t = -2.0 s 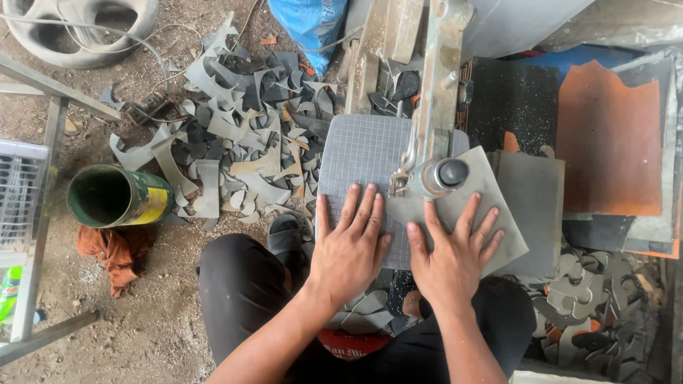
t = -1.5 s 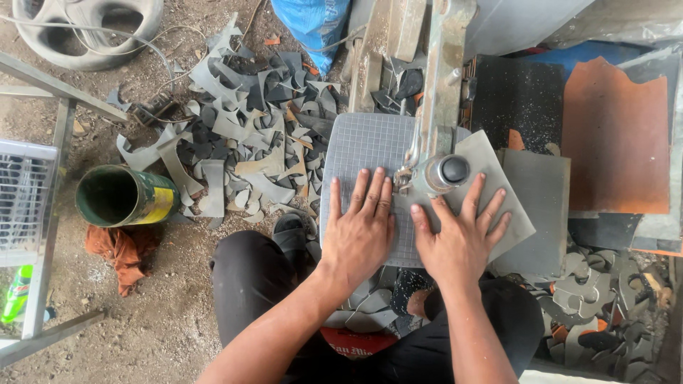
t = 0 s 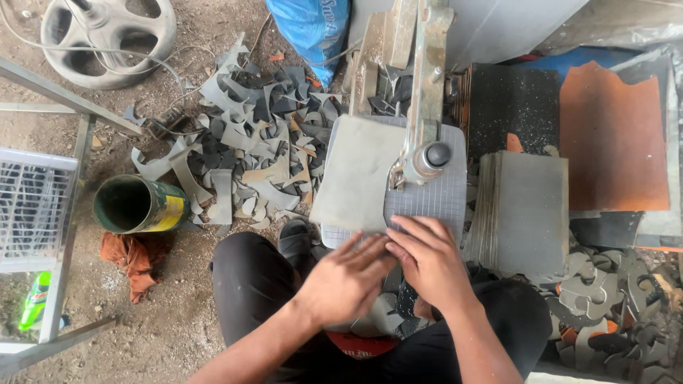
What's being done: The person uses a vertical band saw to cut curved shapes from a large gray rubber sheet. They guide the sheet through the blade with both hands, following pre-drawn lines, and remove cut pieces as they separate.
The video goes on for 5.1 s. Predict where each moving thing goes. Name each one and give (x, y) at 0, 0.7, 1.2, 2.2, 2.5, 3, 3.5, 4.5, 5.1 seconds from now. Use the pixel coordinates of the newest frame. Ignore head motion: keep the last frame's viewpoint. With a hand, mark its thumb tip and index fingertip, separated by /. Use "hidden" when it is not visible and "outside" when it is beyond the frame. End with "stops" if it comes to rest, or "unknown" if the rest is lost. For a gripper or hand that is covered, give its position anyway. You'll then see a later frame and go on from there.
gray rubber sheet: (357, 174) (371, 166) (373, 160) (362, 145) (352, 144) (337, 160) (335, 158) (351, 212) (385, 240)
left hand: (375, 278)/(383, 250) (387, 227)/(379, 177) (390, 221)/(381, 172) (395, 206)/(376, 156) (397, 201)/(371, 155) (378, 198)/(376, 157) (380, 189)/(371, 149) (371, 247)/(352, 203) (378, 268)/(379, 222)
right hand: (397, 249)/(396, 235) (422, 231)/(419, 223) (424, 225)/(429, 214) (435, 196)/(429, 179) (442, 182)/(440, 171) (443, 160)/(437, 149) (412, 192)/(414, 181) (396, 253)/(402, 232) (410, 246)/(420, 223)

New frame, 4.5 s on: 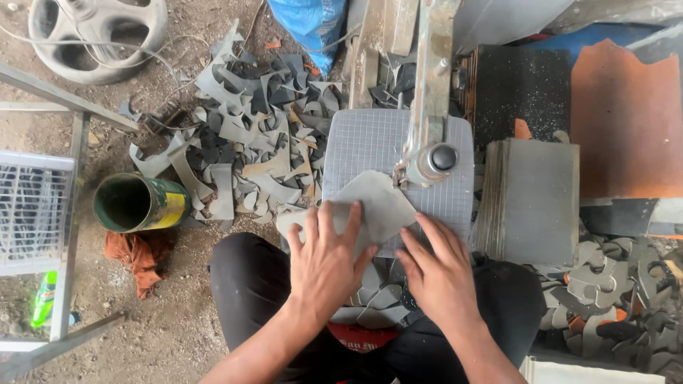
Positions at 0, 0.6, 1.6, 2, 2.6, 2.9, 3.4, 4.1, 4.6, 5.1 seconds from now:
gray rubber sheet: (352, 211) (389, 239) (393, 231) (392, 222) (394, 206) (394, 201) (398, 187) (401, 167) (402, 158) (399, 161)
left hand: (374, 247)/(354, 202) (382, 269)/(382, 222) (379, 254)/(382, 213) (381, 244)/(384, 204) (386, 226)/(375, 179) (389, 218)/(376, 170) (414, 210)/(371, 161) (421, 191)/(367, 146) (424, 190)/(368, 134) (384, 203)/(377, 155)
right hand: (400, 254)/(406, 231) (415, 245)/(425, 221) (417, 236)/(426, 215) (419, 226)/(427, 205) (421, 206)/(426, 191) (422, 196)/(423, 186) (432, 186)/(429, 163) (428, 173)/(425, 149) (415, 158)/(416, 124) (413, 229)/(417, 204)

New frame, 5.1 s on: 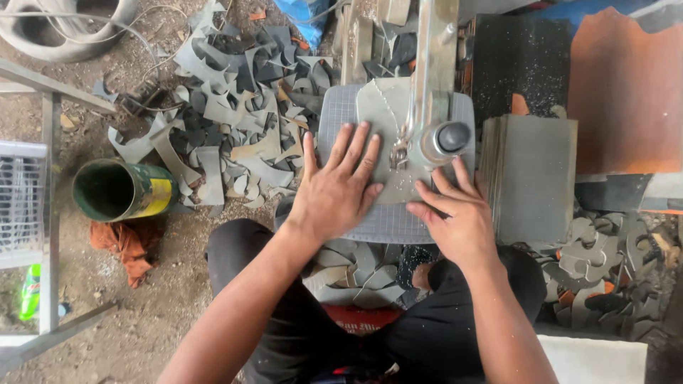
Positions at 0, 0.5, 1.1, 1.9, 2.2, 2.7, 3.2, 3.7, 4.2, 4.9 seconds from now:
gray rubber sheet: (397, 139) (387, 127) (370, 123) (351, 120) (344, 124) (340, 138) (335, 169) (340, 181) (340, 169) (341, 156)
left hand: (382, 184)/(373, 133) (382, 170)/(374, 120) (385, 148)/(388, 101) (390, 135)/(399, 91) (381, 131)/(379, 82) (370, 127)/(351, 87) (370, 193)/(366, 145) (379, 192)/(373, 156) (380, 179)/(371, 143) (347, 162)/(317, 120)
right hand: (411, 211)/(416, 184) (422, 188)/(420, 178) (433, 158)/(439, 122) (442, 110)/(440, 98) (438, 108)/(439, 99) (394, 191)/(407, 176) (409, 183)/(413, 170) (407, 198)/(413, 170) (407, 183)/(412, 162) (369, 219)/(374, 190)

